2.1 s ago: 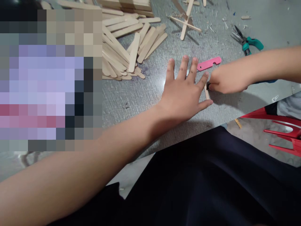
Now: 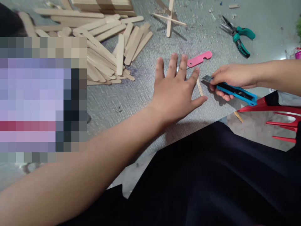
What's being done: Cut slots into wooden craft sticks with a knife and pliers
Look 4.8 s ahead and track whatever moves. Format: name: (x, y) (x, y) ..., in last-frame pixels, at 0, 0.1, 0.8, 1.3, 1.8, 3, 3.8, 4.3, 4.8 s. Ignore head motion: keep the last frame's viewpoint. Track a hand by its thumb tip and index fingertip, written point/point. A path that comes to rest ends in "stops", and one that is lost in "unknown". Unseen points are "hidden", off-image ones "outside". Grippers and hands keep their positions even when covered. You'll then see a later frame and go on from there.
left hand: (205, 98)/(201, 68) (206, 100)/(200, 67) (208, 99)/(202, 67) (208, 99)/(203, 67) (207, 100)/(204, 67) (208, 98)/(206, 65) (208, 96)/(208, 67) (206, 100)/(203, 67) (206, 104)/(202, 68)
right hand: (207, 86)/(212, 90) (210, 86)/(211, 89) (208, 91)/(214, 92) (207, 91)/(212, 91) (208, 91)/(212, 90) (210, 90)/(214, 90) (213, 92)/(214, 91) (211, 93)/(211, 91) (212, 90)/(218, 98)

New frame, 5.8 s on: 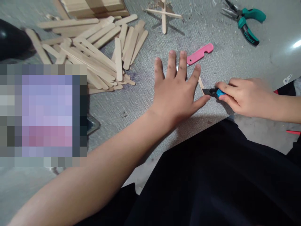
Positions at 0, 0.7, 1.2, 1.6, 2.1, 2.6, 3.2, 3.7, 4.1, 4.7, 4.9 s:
blue and black utility knife: (230, 96) (231, 95) (230, 92) (230, 92) (230, 89) (232, 97) (233, 98) (231, 101) (232, 102) (232, 103) (235, 101)
right hand: (220, 96)/(216, 87) (219, 95)/(215, 84) (220, 90)/(214, 83) (219, 93)/(214, 88) (221, 87)/(219, 90) (212, 87)/(228, 97) (211, 87)/(227, 98) (216, 86)/(224, 101) (218, 86)/(222, 100) (219, 88)/(224, 101) (220, 86)/(226, 99)

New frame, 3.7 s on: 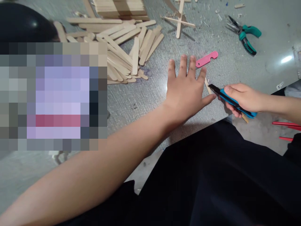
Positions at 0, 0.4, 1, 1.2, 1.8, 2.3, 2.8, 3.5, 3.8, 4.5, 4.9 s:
blue and black utility knife: (232, 101) (232, 102) (232, 102) (235, 101) (244, 90) (245, 88) (234, 76) (236, 66) (233, 67) (230, 68) (230, 67)
left hand: (213, 93)/(206, 67) (213, 94)/(205, 67) (212, 94)/(204, 67) (211, 93)/(205, 69) (214, 113)/(217, 91) (215, 114)/(219, 92) (213, 116)/(215, 94) (212, 116)/(215, 94) stops
right hand: (219, 87)/(226, 100) (220, 87)/(224, 100) (221, 89)/(225, 101) (222, 88)/(227, 99) (217, 84)/(235, 94) (212, 86)/(235, 91) (222, 83)/(232, 78) (210, 75)/(228, 68) (209, 73)/(225, 69) (208, 72)/(223, 71) (210, 67)/(222, 68)

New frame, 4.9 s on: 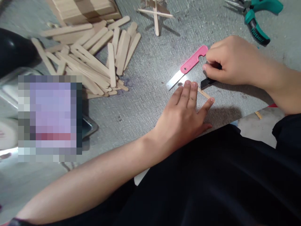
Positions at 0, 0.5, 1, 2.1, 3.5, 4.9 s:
blue and black utility knife: (231, 67) (233, 71) (238, 72) (229, 64) (230, 65) (228, 59)
right hand: (206, 66)/(220, 68) (208, 71)/(219, 78) (210, 70)/(218, 75) (208, 67)/(221, 65) (203, 71)/(223, 67) (198, 64)/(211, 63)

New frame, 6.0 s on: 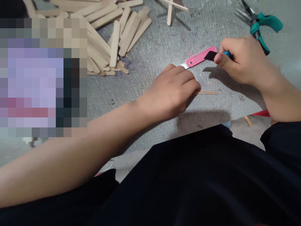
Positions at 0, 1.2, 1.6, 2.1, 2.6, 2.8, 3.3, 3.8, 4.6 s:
blue and black utility knife: (234, 57) (233, 96) (234, 96) (236, 96) (239, 98) stops
left hand: (197, 87)/(195, 91) (196, 94)/(192, 99) (195, 94)/(193, 101) (194, 93)/(196, 100) (196, 94)/(198, 99) (196, 94)/(199, 99) (194, 96)/(196, 101) stops
right hand: (204, 56)/(226, 63) (211, 99)/(219, 99) (213, 99)/(219, 98) (213, 97)/(220, 98) (223, 96)/(222, 99) (227, 97)/(221, 100) (217, 98)/(223, 98) stops

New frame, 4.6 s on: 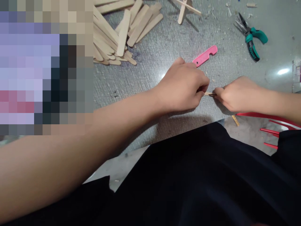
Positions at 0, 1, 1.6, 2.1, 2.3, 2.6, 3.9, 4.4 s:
blue and black utility knife: (236, 95) (234, 95) (233, 95) (233, 95) (233, 95) (233, 95) (250, 24) (226, 60)
wooden craft stick: (209, 94) (208, 94) (208, 94) (208, 94) (208, 94) (207, 94) (206, 70) (204, 54)
left hand: (198, 92)/(199, 97) (197, 92)/(199, 97) (196, 92)/(198, 98) (197, 92)/(198, 97) (197, 92)/(198, 98) (198, 92)/(198, 98) (191, 74)/(192, 75) (192, 56)/(189, 51)
right hand: (218, 95)/(220, 97) (223, 94)/(220, 97) (215, 96)/(218, 95) (219, 96)/(219, 98) (221, 96)/(220, 98) (224, 97)/(220, 100) (218, 25)/(200, 50) (208, 56)/(207, 61)

